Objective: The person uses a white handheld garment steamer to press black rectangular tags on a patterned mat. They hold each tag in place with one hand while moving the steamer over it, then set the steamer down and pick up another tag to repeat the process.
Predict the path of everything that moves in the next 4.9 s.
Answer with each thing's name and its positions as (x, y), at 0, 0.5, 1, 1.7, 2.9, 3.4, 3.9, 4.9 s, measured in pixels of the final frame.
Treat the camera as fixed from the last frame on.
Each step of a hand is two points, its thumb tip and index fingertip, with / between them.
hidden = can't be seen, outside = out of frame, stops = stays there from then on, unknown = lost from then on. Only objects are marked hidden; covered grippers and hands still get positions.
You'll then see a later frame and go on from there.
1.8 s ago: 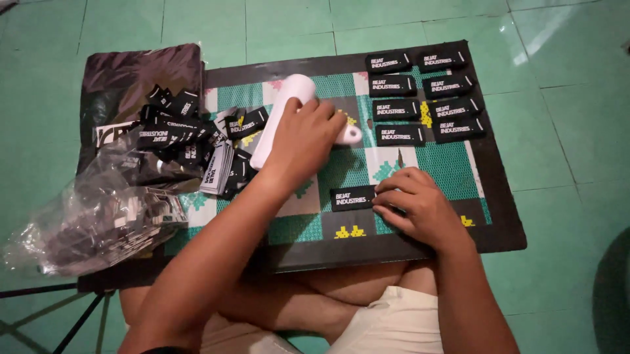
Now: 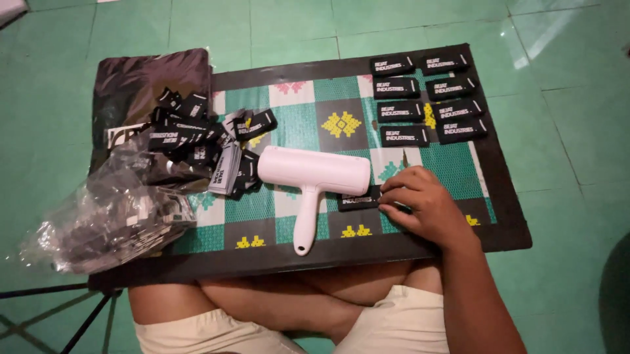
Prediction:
white T-shaped handheld steamer: (313, 179) (313, 179) (313, 179) (315, 177) (336, 218) (352, 219) (355, 219) (349, 204)

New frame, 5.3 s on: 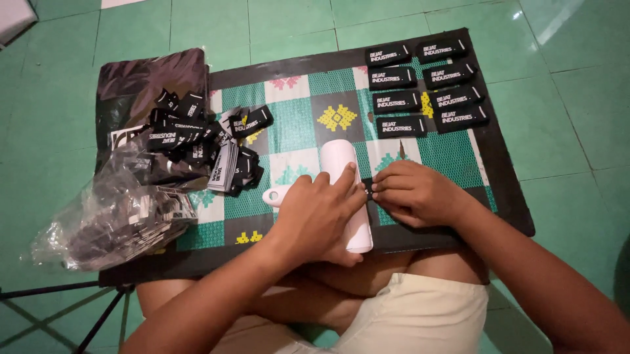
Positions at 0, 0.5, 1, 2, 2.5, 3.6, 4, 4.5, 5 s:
white T-shaped handheld steamer: (339, 197) (327, 199) (310, 200) (337, 197) (332, 198) (281, 203) (272, 206) stops
left hand: (356, 258)/(360, 189) (344, 260)/(347, 191) (333, 263)/(329, 191) (358, 259)/(357, 190) (349, 261)/(351, 191) (308, 267)/(295, 192) (345, 213)/(342, 188) (346, 206)/(342, 189) (343, 207)/(340, 192)

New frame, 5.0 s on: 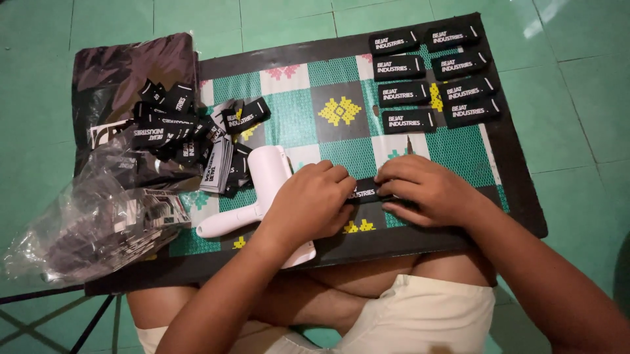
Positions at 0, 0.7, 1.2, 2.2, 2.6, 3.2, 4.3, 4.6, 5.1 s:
white T-shaped handheld steamer: (272, 208) (272, 208) (272, 208) (272, 208) (277, 208) (331, 207) (346, 194) (344, 194) (337, 195)
left hand: (348, 209)/(345, 193) (348, 207)/(345, 194) (349, 209)/(344, 195) (351, 228)/(330, 186) (325, 284)/(305, 200) (357, 276)/(355, 197) (368, 260)/(372, 197) (365, 259)/(370, 197) (358, 260)/(363, 198)
right hand: (384, 200)/(383, 194) (392, 201)/(395, 197) (382, 201)/(384, 197) (386, 214)/(391, 205) (396, 227)/(388, 204) (397, 227)/(387, 203) (394, 227)/(391, 204) stops

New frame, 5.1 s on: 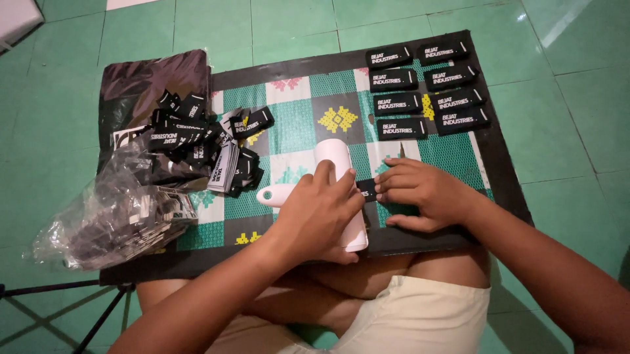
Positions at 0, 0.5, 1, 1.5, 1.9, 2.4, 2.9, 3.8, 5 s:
white T-shaped handheld steamer: (333, 196) (330, 197) (324, 198) (316, 200) (305, 196) (345, 189) (343, 192) (334, 193) (325, 196)
left hand: (350, 256)/(355, 197) (349, 255)/(352, 198) (341, 257)/(347, 198) (333, 259)/(338, 198) (328, 257)/(326, 191) (365, 252)/(366, 186) (362, 249)/(370, 191) (353, 251)/(359, 193) (344, 254)/(347, 196)

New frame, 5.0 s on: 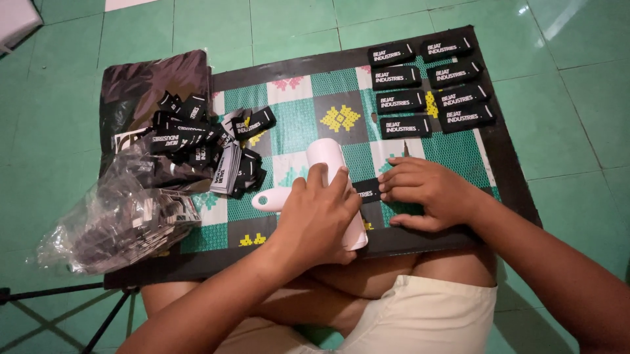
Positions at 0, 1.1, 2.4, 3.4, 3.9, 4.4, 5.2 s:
white T-shaped handheld steamer: (328, 196) (303, 204) (342, 196) (321, 201) (300, 211) (353, 197) (339, 198)
left hand: (349, 254)/(351, 196) (325, 261)/(328, 199) (359, 254)/(365, 196) (338, 258)/(344, 200) (331, 271)/(320, 207) (376, 254)/(374, 192) (355, 258)/(361, 201)

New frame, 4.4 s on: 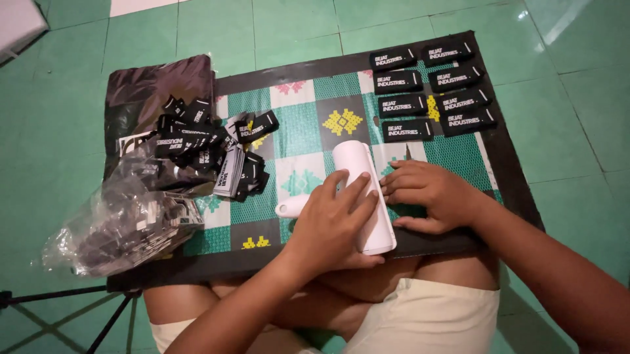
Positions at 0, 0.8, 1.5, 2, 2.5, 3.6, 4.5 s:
white T-shaped handheld steamer: (355, 200) (341, 201) (315, 207) (311, 207) (356, 198) (326, 202) (354, 211)
left hand: (379, 257)/(377, 194) (358, 261)/(364, 203) (337, 265)/(336, 206) (345, 260)/(331, 205) (377, 257)/(377, 199) (347, 262)/(350, 207) (386, 273)/(374, 209)

